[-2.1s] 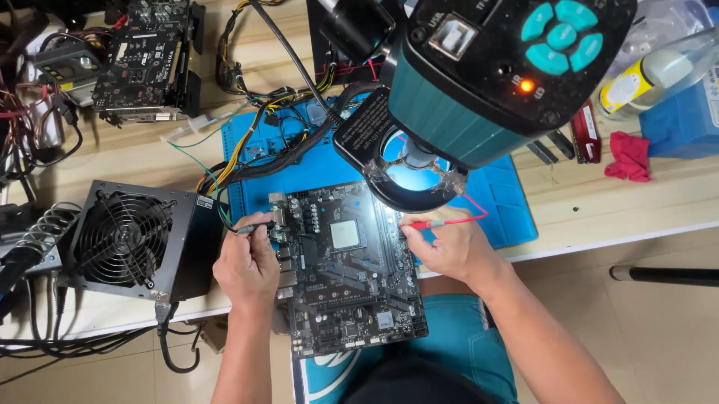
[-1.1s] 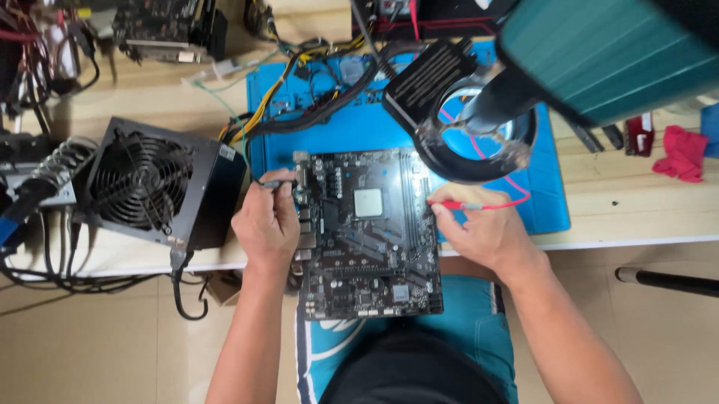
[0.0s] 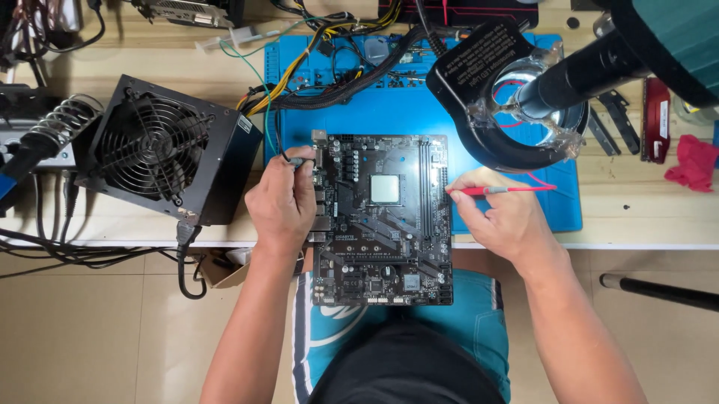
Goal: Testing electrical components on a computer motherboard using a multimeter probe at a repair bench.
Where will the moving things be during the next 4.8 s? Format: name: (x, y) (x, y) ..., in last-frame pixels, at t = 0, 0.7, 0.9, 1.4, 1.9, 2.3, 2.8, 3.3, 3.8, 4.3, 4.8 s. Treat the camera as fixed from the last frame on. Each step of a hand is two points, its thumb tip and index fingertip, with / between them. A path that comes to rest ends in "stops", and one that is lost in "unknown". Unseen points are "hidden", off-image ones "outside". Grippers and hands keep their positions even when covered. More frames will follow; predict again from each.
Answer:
right hand: (455, 193)/(457, 192) (453, 192)/(455, 191) (454, 191)/(456, 191) (455, 189)/(457, 189) (457, 187)/(459, 188) (457, 185)/(458, 186) stops

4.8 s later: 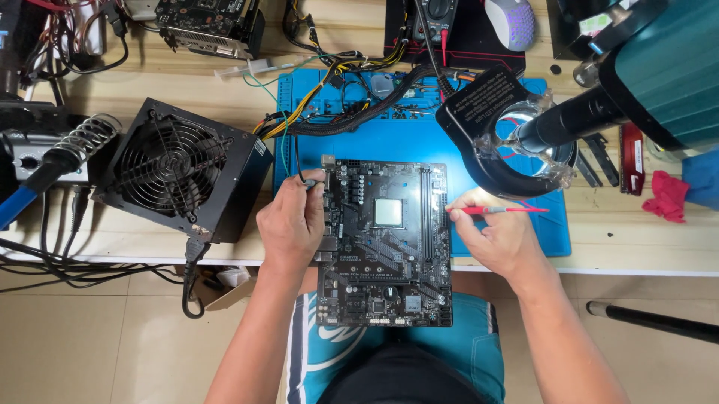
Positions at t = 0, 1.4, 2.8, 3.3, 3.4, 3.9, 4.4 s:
red multimeter probe: (482, 210) (482, 215) (447, 211) (451, 209) (450, 209) (453, 211) (471, 209)
black multimeter probe: (309, 183) (308, 183) (292, 185) (285, 184) (283, 183) (290, 183) (299, 184)
left hand: (317, 187)/(316, 186) (317, 186)/(315, 186) (307, 188)/(310, 181) (302, 188)/(300, 192) (301, 188)/(303, 184) (307, 186)/(309, 188) (310, 187)/(315, 189)
right hand: (458, 208)/(456, 218) (454, 213)/(455, 211) (442, 219)/(456, 225) stops

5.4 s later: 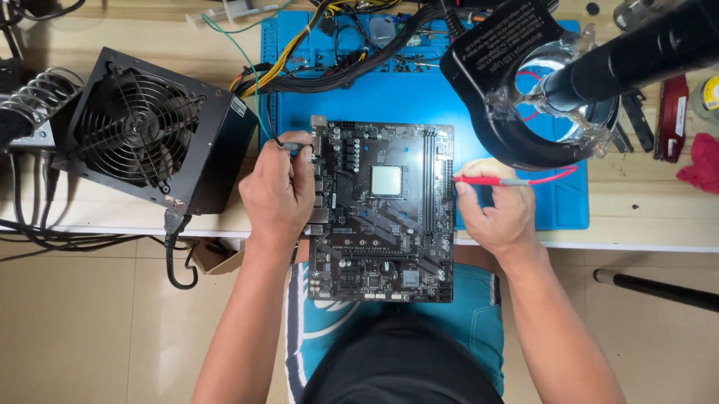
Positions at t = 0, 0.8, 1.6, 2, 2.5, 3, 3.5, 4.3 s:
red multimeter probe: (491, 181) (483, 185) (481, 185) (473, 186) (468, 186) (465, 185) (472, 186) (487, 185)
black multimeter probe: (291, 147) (294, 149) (288, 149) (280, 149) (274, 149) (274, 149) (282, 150) (295, 149)
left hand: (300, 151)/(299, 162) (303, 151)/(302, 158) (299, 153)/(302, 148) (298, 156)/(293, 163) (293, 155)/(295, 147) (293, 154)/(293, 149) (303, 147)/(296, 163) (309, 152)/(302, 169)
right hand: (460, 180)/(465, 175) (452, 184)/(456, 180) (455, 185)/(457, 179) (455, 188)/(452, 180) (455, 189)/(451, 184) (453, 187)/(450, 183) (455, 189)/(454, 185) (455, 184)/(461, 181)

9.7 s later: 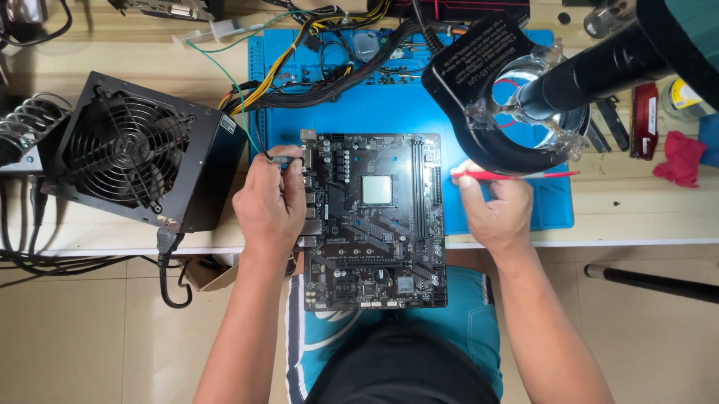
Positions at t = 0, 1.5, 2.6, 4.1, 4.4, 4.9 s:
red multimeter probe: (494, 175) (486, 177) (477, 182) (480, 185) (483, 184) (487, 182)
right hand: (461, 170)/(462, 170) (449, 172)/(455, 165) (455, 181)/(453, 180) stops

